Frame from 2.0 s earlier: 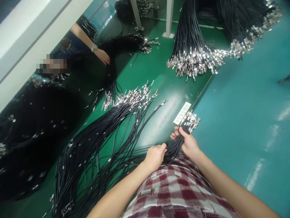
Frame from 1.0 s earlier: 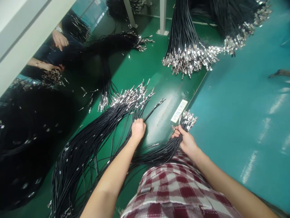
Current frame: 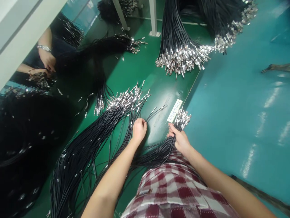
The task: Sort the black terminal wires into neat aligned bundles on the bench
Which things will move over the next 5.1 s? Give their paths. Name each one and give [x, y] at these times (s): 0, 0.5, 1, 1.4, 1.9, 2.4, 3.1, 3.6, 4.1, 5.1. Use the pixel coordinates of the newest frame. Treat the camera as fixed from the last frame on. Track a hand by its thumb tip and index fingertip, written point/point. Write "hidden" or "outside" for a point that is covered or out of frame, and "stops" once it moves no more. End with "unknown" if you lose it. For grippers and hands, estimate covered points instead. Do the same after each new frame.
bundle of black terminal wires: [159, 153] [160, 153] [159, 153] [164, 151] [162, 153] [161, 155] [158, 156] [162, 152] [169, 150] [160, 156]
few black terminal wires: [140, 128] [137, 132] [135, 131] [152, 150] hidden hidden hidden hidden hidden hidden
few black terminal wires: hidden hidden hidden hidden hidden hidden [129, 131] [155, 139] [161, 145] hidden
left hand: [145, 124]/[146, 124] [143, 127]/[144, 127] [143, 127]/[144, 128] [161, 148]/[162, 150] [151, 139]/[152, 140] [145, 124]/[146, 123] [132, 126]/[133, 126] [160, 138]/[160, 138] [166, 139]/[167, 143] [154, 135]/[154, 135]
right hand: [170, 124]/[170, 125] [170, 124]/[169, 127] [168, 125]/[170, 129] [167, 125]/[168, 127] [172, 125]/[171, 128] [174, 126]/[173, 130] [171, 127]/[170, 128] [170, 126]/[172, 130] [169, 127]/[167, 127] [167, 126]/[168, 129]

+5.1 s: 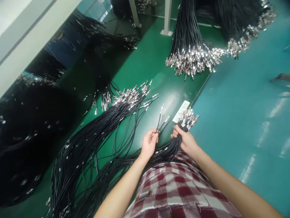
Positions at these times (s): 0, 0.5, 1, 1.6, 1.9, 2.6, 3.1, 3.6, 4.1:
bundle of black terminal wires: [166, 153] [171, 150] [163, 153] [167, 150] [171, 151] [170, 151] [162, 155] [165, 153] [167, 153]
few black terminal wires: [153, 137] [163, 141] hidden hidden hidden hidden hidden hidden hidden
few black terminal wires: hidden hidden [136, 123] [159, 134] [168, 136] hidden hidden hidden hidden
few black terminal wires: hidden hidden hidden hidden hidden hidden hidden [125, 126] [149, 119]
left hand: [160, 132]/[160, 133] [169, 138]/[168, 140] [142, 119]/[142, 116] [165, 129]/[164, 130] [175, 130]/[173, 133] [174, 154]/[169, 148] [143, 123]/[141, 121] [134, 124]/[132, 121] [158, 117]/[160, 117]

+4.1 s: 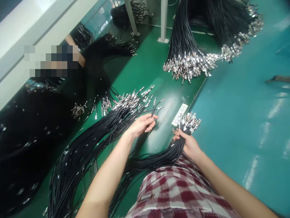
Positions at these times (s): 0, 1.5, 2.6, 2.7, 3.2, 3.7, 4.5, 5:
bundle of black terminal wires: [167, 157] [181, 147] [142, 192] [150, 169] [154, 166] [161, 162] [174, 157] [163, 161]
few black terminal wires: [149, 124] [176, 137] hidden hidden hidden hidden hidden hidden
few black terminal wires: hidden hidden hidden hidden [108, 152] [154, 131] [172, 136] hidden
left hand: [157, 121]/[159, 121] [179, 132]/[181, 126] outside/[137, 210] [149, 182]/[145, 174] [111, 150]/[113, 150] [162, 131]/[160, 132] [178, 132]/[177, 132] [145, 161]/[148, 161]
right hand: [178, 129]/[178, 131] [182, 129]/[180, 129] [162, 134]/[168, 145] [167, 130]/[175, 138] [175, 134]/[182, 140] [178, 133]/[180, 136] [177, 134]/[177, 135] [181, 132]/[180, 133]

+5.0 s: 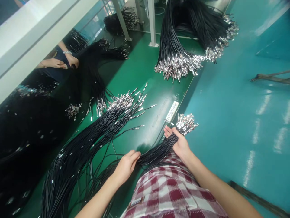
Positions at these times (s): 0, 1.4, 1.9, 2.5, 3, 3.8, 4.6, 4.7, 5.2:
bundle of black terminal wires: [156, 155] [149, 159] [150, 162] [149, 161] [149, 159] [154, 153] [141, 169] [139, 165] [147, 162]
black terminal wire: hidden hidden hidden [129, 162] [139, 162] hidden hidden hidden hidden
black terminal wire: hidden hidden hidden hidden hidden hidden [115, 166] [110, 156] [133, 148]
left hand: [139, 156]/[142, 156] [153, 174]/[149, 158] [141, 160]/[137, 155] [125, 163]/[127, 166] [115, 198]/[116, 202] unknown
right hand: [172, 127]/[171, 127] [155, 134]/[159, 134] [160, 126]/[163, 128] [160, 128]/[162, 128] [161, 125]/[160, 126] [161, 126]/[161, 127] [156, 129]/[159, 130] [155, 130]/[160, 130] [161, 129]/[163, 129]

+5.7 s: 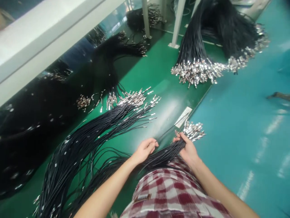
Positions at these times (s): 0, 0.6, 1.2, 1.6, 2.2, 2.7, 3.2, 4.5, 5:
bundle of black terminal wires: [163, 157] [160, 160] [157, 161] [166, 154] [154, 159] [161, 160] [153, 165] [157, 157] [154, 161]
black terminal wire: [155, 142] [144, 168] hidden hidden hidden hidden hidden hidden hidden
black terminal wire: hidden hidden [131, 139] [161, 141] hidden hidden hidden hidden hidden
left hand: [158, 143]/[159, 148] [144, 170]/[144, 177] [134, 138]/[135, 139] [167, 140]/[166, 144] [175, 130]/[179, 124] [176, 135]/[177, 125] [133, 155]/[129, 161] [139, 168]/[140, 174] [128, 124]/[130, 120]
right hand: [180, 132]/[181, 134] [179, 131]/[180, 133] [178, 132]/[178, 133] [174, 131]/[172, 131] [174, 131]/[174, 129] [172, 138]/[172, 137] [172, 135]/[173, 137] [175, 129]/[175, 129] [176, 132]/[175, 132]

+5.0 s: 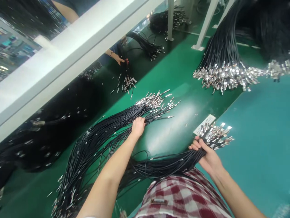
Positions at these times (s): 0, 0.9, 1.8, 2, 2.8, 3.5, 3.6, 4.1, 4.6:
bundle of black terminal wires: [172, 167] [169, 168] [177, 164] [184, 162] [189, 162] stops
few black terminal wires: [140, 124] [122, 135] [165, 137] [174, 147] [184, 145] [169, 145] [169, 150] [170, 153] [174, 158]
left hand: [144, 124]/[146, 120] [126, 136]/[126, 135] [172, 136]/[172, 137] [180, 148]/[179, 150] [190, 145]/[189, 149] [174, 146]/[171, 149] [173, 152]/[169, 155] [173, 155]/[171, 159] [177, 156]/[176, 164]

